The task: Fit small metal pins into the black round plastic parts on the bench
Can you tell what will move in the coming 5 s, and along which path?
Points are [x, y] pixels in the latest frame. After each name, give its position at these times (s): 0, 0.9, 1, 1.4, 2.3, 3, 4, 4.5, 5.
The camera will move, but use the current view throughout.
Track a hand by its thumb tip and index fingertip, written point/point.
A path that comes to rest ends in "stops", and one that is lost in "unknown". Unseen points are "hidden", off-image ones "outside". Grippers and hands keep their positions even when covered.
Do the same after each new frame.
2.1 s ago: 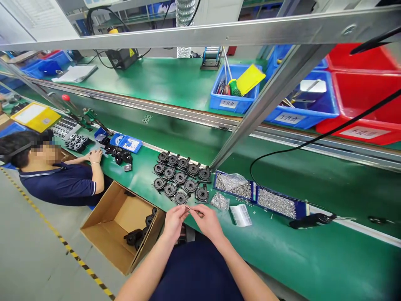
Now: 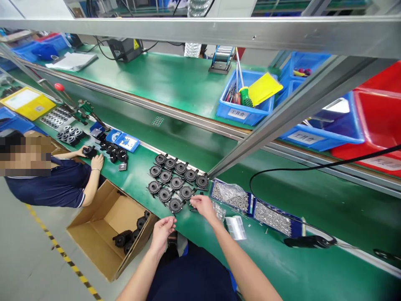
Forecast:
small metal pin: hidden [184, 221] [184, 221] [186, 222] [188, 222] [193, 191] hidden hidden hidden
left hand: [175, 218]/[175, 218] [185, 218]/[185, 218] [186, 219]/[186, 218] [188, 220]/[190, 221] [187, 221]/[188, 218] [176, 217]/[173, 213] [207, 221]/[205, 219] [227, 218]/[225, 214] [225, 220]/[227, 221]
right hand: [189, 200]/[190, 200] [186, 220]/[185, 216] [185, 222]/[183, 219] [189, 223]/[186, 224] [189, 224]/[188, 226] [193, 192]/[191, 191] [207, 226]/[203, 224] [236, 202]/[238, 198] [241, 199]/[240, 199]

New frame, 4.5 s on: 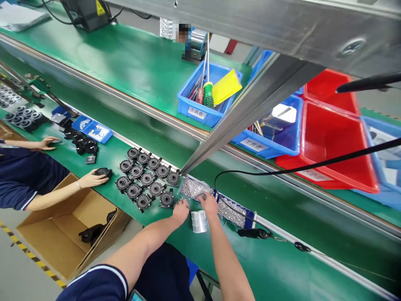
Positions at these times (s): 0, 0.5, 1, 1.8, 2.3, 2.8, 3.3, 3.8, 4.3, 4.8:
small metal pin: hidden hidden [193, 203] [149, 229] [143, 234] [140, 228] [134, 221] hidden hidden hidden
left hand: [191, 212]/[191, 208] [189, 214]/[190, 215] [173, 213]/[173, 217] [140, 236]/[144, 232] [134, 235]/[140, 230] [138, 228]/[143, 227] [131, 217]/[135, 221] [113, 213]/[117, 213] [112, 215]/[116, 215] [115, 215]/[120, 214]
right hand: [202, 197]/[204, 193] [206, 195]/[205, 194] [194, 205]/[195, 202] [149, 235]/[152, 228] [145, 235]/[148, 229] [142, 226]/[144, 221] [136, 222]/[135, 212] [151, 181]/[154, 174] [152, 184]/[149, 180] [138, 199]/[139, 193]

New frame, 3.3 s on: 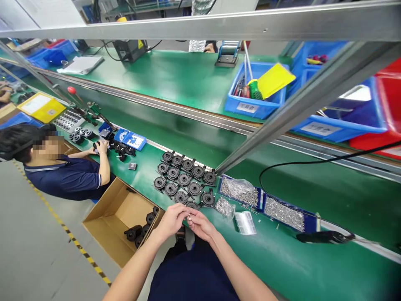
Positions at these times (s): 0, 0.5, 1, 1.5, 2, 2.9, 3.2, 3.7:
small metal pin: hidden [168, 212] [167, 214] [170, 213] [211, 227] [252, 250] stops
left hand: [187, 212]/[191, 215] [166, 209]/[167, 210] [164, 212]/[165, 213] [168, 211]/[169, 212] [215, 227]/[213, 225] [223, 214]/[228, 207] [224, 212]/[229, 209] [229, 214]/[233, 210]
right hand: [190, 217]/[184, 209] [192, 181]/[193, 175] [190, 185]/[187, 181] [183, 197]/[182, 192] [214, 228]/[211, 227] [255, 254]/[250, 253] stops

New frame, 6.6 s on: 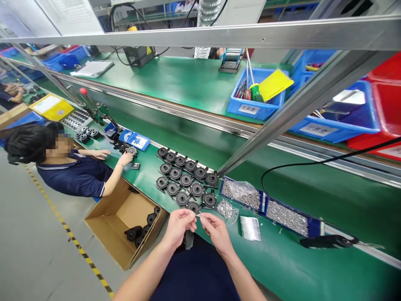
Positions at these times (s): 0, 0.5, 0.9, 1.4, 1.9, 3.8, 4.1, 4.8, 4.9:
small metal pin: [198, 216] [189, 215] [188, 216] [189, 220] [201, 198] hidden hidden hidden hidden
left hand: [196, 214]/[196, 220] [187, 213]/[187, 220] [187, 214]/[187, 221] [190, 218]/[190, 222] [181, 219]/[181, 224] unknown
right hand: [201, 218]/[197, 218] [192, 217]/[189, 216] [191, 217]/[188, 216] [191, 220]/[187, 222] [200, 198]/[199, 201] unknown

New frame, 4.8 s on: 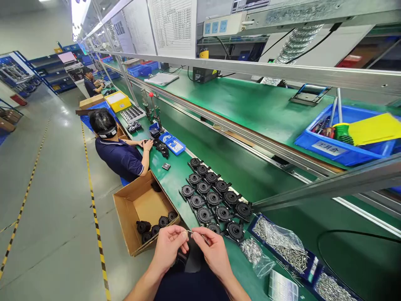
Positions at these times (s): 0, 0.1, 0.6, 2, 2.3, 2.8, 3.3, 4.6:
left hand: [189, 232]/[189, 238] [189, 232]/[189, 238] [193, 236]/[191, 241] [183, 227]/[183, 234] [185, 228]/[184, 234] [187, 230]/[186, 236] [190, 228]/[190, 233] [201, 231]/[201, 229]
right hand: [194, 234]/[191, 231] [194, 234]/[191, 231] [193, 235]/[191, 237] [213, 212]/[209, 210] [211, 212]/[208, 212] [208, 211]/[211, 211] [203, 227]/[198, 226] [204, 235]/[203, 230]

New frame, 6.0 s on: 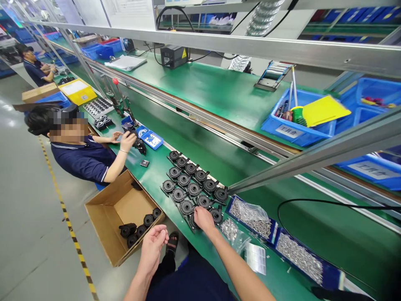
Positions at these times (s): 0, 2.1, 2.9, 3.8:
small metal pin: hidden [186, 237] [177, 243] [186, 212]
left hand: [167, 231]/[167, 227] [176, 241]/[175, 232] [174, 239]/[171, 231] [167, 239]/[166, 236]
right hand: [197, 211]/[195, 213] [185, 244]/[184, 229] [180, 244]/[178, 238] [189, 213]/[185, 214]

